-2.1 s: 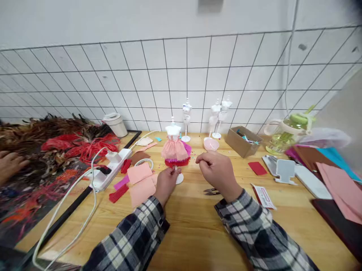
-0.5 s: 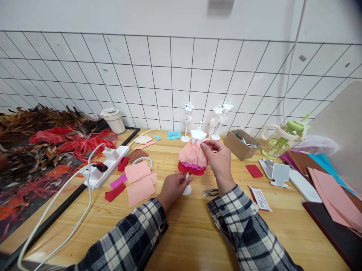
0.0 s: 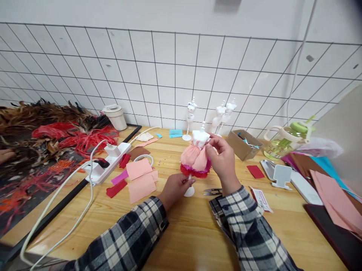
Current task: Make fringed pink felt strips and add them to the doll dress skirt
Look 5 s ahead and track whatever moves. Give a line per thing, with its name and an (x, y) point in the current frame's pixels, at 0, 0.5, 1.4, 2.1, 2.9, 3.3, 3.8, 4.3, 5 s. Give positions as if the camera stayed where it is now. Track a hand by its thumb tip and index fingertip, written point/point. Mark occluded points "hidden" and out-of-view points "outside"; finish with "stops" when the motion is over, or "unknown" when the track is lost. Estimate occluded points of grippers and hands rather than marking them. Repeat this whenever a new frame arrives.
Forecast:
small white mannequin with pink layered dress: (196, 157) (198, 157) (201, 158) (194, 155) (189, 151) (189, 150) (189, 150) (191, 150) (186, 149)
left hand: (193, 181)/(187, 188) (194, 181)/(186, 189) (196, 184)/(188, 191) (193, 181)/(188, 187) (189, 176)/(186, 182) (189, 175)/(186, 181) stops
right hand: (208, 146)/(207, 148) (209, 145)/(210, 145) (212, 144)/(217, 136) (201, 149)/(204, 139) (202, 151)/(198, 145) (205, 150)/(202, 147) (199, 150)/(199, 149) (201, 151)/(203, 150) (203, 157)/(196, 147)

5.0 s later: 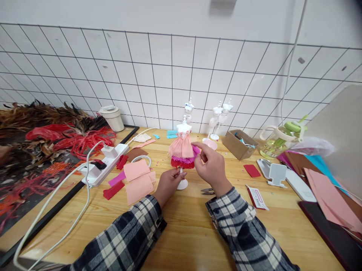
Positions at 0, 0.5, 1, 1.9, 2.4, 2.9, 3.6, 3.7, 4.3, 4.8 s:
pink felt piece: (140, 189) (140, 189) (140, 189) (143, 185) (196, 187) (187, 185) (189, 187) stops
left hand: (185, 174)/(183, 180) (184, 172)/(182, 177) (181, 166)/(180, 171) (139, 191)/(139, 192) (189, 194)/(186, 196) (185, 200)/(186, 190) (185, 192)/(184, 193) (185, 191)/(183, 193) (184, 191)/(185, 185) (186, 195)/(187, 195)
right hand: (200, 157)/(192, 147) (201, 161)/(194, 163) (199, 188)/(193, 189) (202, 187)/(195, 188) (196, 192)/(194, 181) (193, 194)/(191, 193) (194, 193)/(192, 194) (194, 193)/(191, 189) (194, 192)/(191, 187) (195, 192)/(194, 184)

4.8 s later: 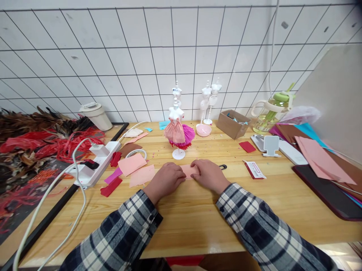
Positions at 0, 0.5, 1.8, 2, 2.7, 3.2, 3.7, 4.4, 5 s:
pink felt piece: (188, 171) (187, 170) (188, 169) (190, 169) (188, 171) (188, 170) (186, 172) (177, 163) (179, 162)
left hand: (185, 178)/(186, 179) (183, 176)/(185, 173) (185, 174)/(185, 174) (184, 172)/(185, 175) (182, 172)/(184, 173) (183, 170)/(182, 170) (180, 169)/(180, 169) (181, 162)/(187, 168) (182, 167)/(181, 163)
right hand: (194, 175)/(193, 168) (192, 175)/(191, 174) (193, 169)/(192, 167) (198, 165)/(194, 163) (194, 172)/(192, 173) (193, 171)/(194, 169) (194, 172)/(194, 170) (191, 170)/(186, 169) (187, 170)/(188, 166)

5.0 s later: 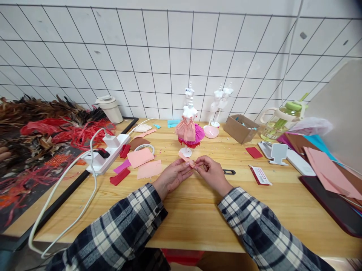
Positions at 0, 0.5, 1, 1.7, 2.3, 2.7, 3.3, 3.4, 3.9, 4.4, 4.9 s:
pink felt piece: (187, 160) (187, 162) (187, 162) (185, 161) (185, 162) (188, 161) (184, 160) (183, 159) (181, 157) stops
black thread snips: (228, 172) (228, 172) (228, 172) (228, 172) (228, 172) (228, 172) (228, 172) (219, 171) (201, 161) (196, 167) (195, 167)
left hand: (190, 164)/(188, 160) (188, 160)/(188, 160) (188, 160)/(188, 161) (193, 163)/(197, 167) (194, 166)/(193, 170) (195, 168)/(194, 168) (192, 164)/(191, 165) (191, 164)/(190, 164) (188, 160)/(188, 161) stops
right hand: (194, 167)/(195, 164) (195, 167)/(195, 161) (193, 169)/(195, 167) (198, 167)/(196, 169) (193, 168)/(194, 170) (195, 167)/(197, 168) (212, 163)/(213, 161) (219, 169)/(220, 164) (201, 163)/(203, 164) (197, 163)/(195, 172) (196, 164)/(195, 173)

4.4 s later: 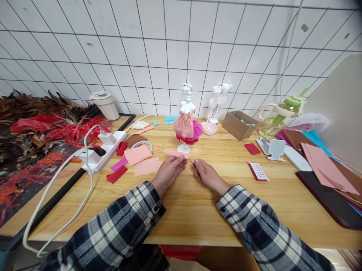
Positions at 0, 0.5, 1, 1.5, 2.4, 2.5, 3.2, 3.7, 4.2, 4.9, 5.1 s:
right hand: (195, 160)/(193, 169) (194, 161)/(193, 169) (193, 161)/(193, 169) (195, 161)/(194, 171) (193, 163)/(197, 174) (193, 164)/(197, 175) (194, 161)/(194, 170) (193, 161)/(195, 172) (195, 161)/(196, 171) (194, 163)/(198, 174) (194, 163)/(198, 174)

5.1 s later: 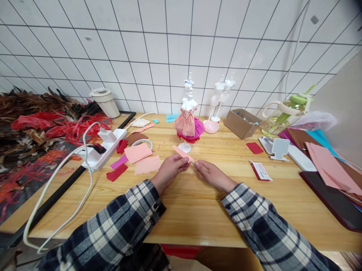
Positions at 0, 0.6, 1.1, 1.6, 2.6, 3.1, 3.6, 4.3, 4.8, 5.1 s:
black thread snips: (194, 163) (193, 163) (192, 161) (192, 161) (194, 163) (194, 164) (194, 164) (207, 160) (201, 164) (202, 165)
right hand: (194, 162)/(199, 173) (192, 161)/(194, 171) (192, 160)/(193, 169) (193, 161)/(192, 170) (196, 161)/(196, 171) (195, 161)/(197, 172) (195, 163)/(199, 174) (198, 163)/(200, 161) (196, 165)/(194, 164) (196, 167)/(194, 167)

